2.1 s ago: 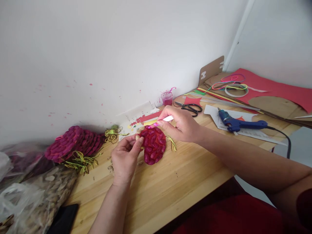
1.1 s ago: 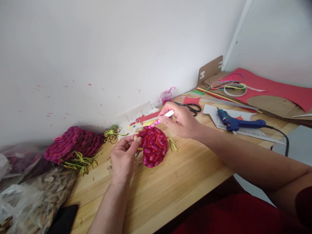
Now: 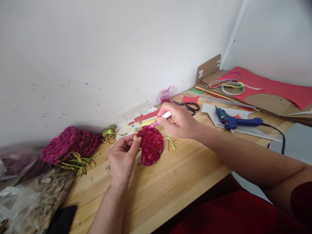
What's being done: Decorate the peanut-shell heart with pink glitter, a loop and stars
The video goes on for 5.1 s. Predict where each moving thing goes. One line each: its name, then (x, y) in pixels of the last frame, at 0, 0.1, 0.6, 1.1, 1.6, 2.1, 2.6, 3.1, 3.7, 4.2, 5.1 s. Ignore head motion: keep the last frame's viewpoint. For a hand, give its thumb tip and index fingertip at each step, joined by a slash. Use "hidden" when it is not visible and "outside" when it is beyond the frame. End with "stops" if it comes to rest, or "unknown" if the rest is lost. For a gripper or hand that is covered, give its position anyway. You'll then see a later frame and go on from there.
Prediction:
magenta peanut-shell heart: (151, 146) (151, 146) (152, 144) (152, 144) (153, 145) (151, 145) (157, 149) (155, 148) (152, 152) (154, 158) (154, 159)
white pink-stained paintbrush: (159, 120) (160, 118) (162, 113) (182, 80) (166, 93) (168, 88) (153, 119) (151, 127) (152, 137) (153, 142) (161, 159)
right hand: (158, 118)/(161, 119) (158, 117)/(162, 118) (160, 112)/(164, 113) (181, 77)/(183, 79) (163, 94)/(166, 94) (166, 86)/(168, 87) (149, 114)/(154, 116) (150, 125)/(151, 126) (152, 138)/(150, 140) (153, 144)/(150, 146) (159, 160)/(157, 162)

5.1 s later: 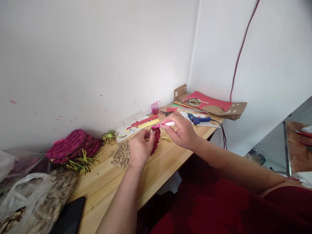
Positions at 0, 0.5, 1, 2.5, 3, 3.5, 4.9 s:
magenta peanut-shell heart: (155, 140) (154, 137) (152, 139) (148, 142) stops
white pink-stained paintbrush: (163, 125) (165, 121) (159, 116) (147, 126) (149, 124) stops
left hand: (154, 132)/(153, 136) (152, 132)/(152, 136) (149, 130)/(148, 135) (141, 132)/(138, 138) stops
right hand: (162, 126)/(162, 126) (163, 120)/(164, 121) (158, 115)/(158, 116) (147, 126)/(147, 127) (148, 124)/(149, 124) stops

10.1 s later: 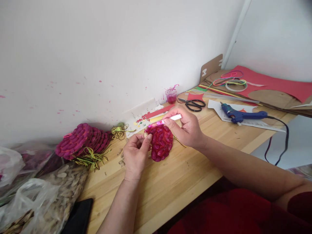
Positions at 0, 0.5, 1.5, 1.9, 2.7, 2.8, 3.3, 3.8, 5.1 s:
right hand: (165, 120)/(166, 120) (165, 122)/(165, 122) (165, 123)/(164, 124) (162, 126)/(162, 126) (164, 124)/(164, 125) (165, 123)/(165, 125) (165, 121)/(165, 123) (167, 116)/(168, 117) (166, 115)/(168, 117)

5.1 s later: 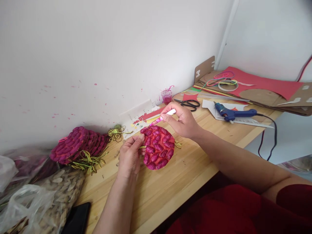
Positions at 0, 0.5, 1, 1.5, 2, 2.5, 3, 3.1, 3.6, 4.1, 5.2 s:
magenta peanut-shell heart: (158, 148) (159, 148) (158, 148) (157, 147) (158, 148) (158, 147) (156, 139) stops

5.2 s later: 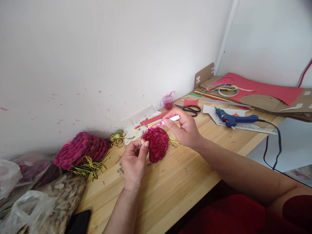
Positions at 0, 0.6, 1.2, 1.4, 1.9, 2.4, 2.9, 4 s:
magenta peanut-shell heart: (157, 144) (156, 144) (156, 145) (156, 146) (155, 145) (154, 144) (149, 140) (150, 140)
white pink-stained paintbrush: (165, 122) (164, 124) (162, 126) (163, 125) (161, 129) (163, 128) (166, 136) (170, 136)
right hand: (165, 120)/(165, 120) (164, 123)/(164, 123) (163, 124)/(163, 124) (163, 124)/(163, 124) (161, 128)/(161, 128) (165, 128)/(164, 128) (167, 137)/(165, 137) (171, 138)/(170, 139)

